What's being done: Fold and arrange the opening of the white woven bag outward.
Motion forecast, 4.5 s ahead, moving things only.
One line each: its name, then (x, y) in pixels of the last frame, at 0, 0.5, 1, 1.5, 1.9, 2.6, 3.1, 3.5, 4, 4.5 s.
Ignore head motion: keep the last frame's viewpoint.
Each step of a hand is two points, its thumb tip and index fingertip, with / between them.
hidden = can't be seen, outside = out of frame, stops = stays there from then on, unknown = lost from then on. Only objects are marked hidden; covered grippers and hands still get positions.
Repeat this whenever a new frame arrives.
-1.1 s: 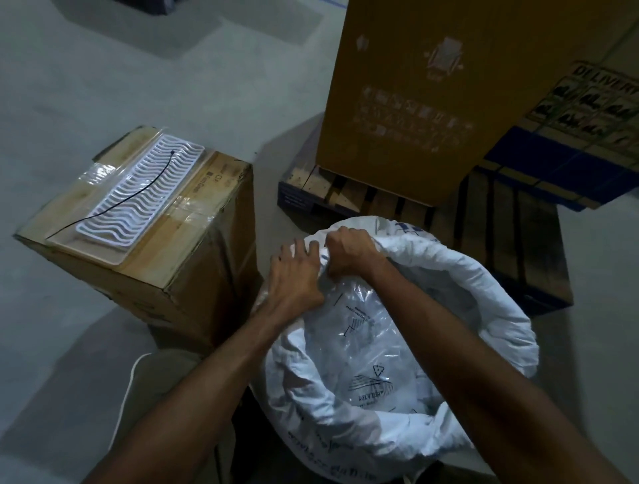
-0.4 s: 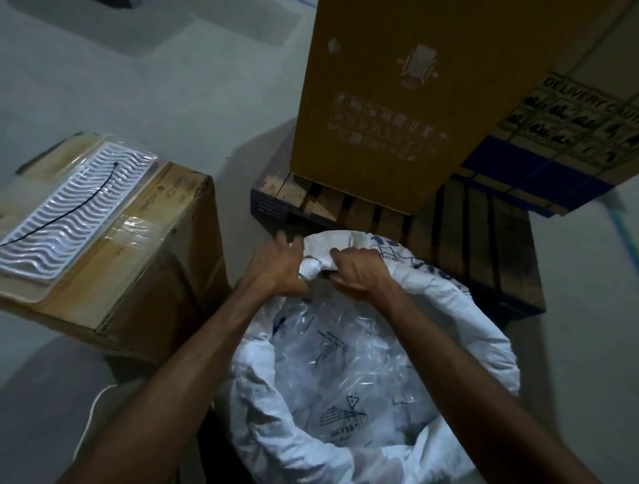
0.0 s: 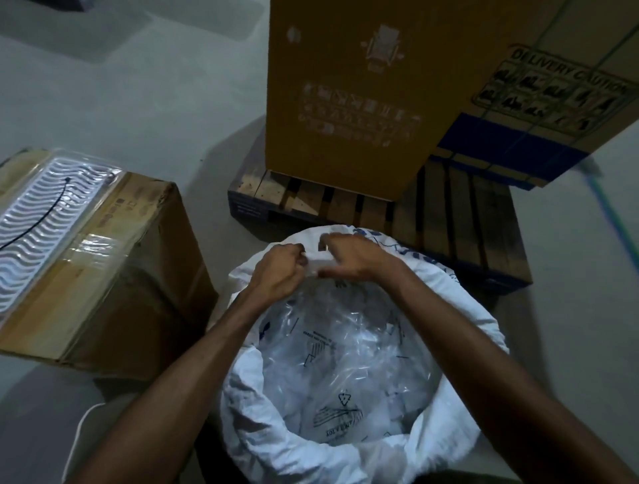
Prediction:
white woven bag: (354, 359) (356, 365) (358, 371) (357, 375) (362, 377) (363, 378) (372, 382) (368, 372) (355, 382) (355, 425)
left hand: (301, 257)/(304, 260) (340, 266)/(329, 247) (352, 245)/(335, 252) (393, 262)/(381, 257) (421, 276)/(406, 242) (453, 278)/(434, 265) (479, 295)/(457, 303) (495, 301)/(472, 288) (493, 327)/(492, 317) outside/(395, 452)
right hand: (315, 270)/(324, 251) (352, 239)/(357, 261) (391, 262)/(395, 262) (417, 258)/(411, 270) (455, 294)/(446, 306) (489, 308)/(476, 319) (518, 301)/(486, 316) (503, 315)/(475, 328) (486, 355)/(468, 364) (449, 416)/(493, 397)

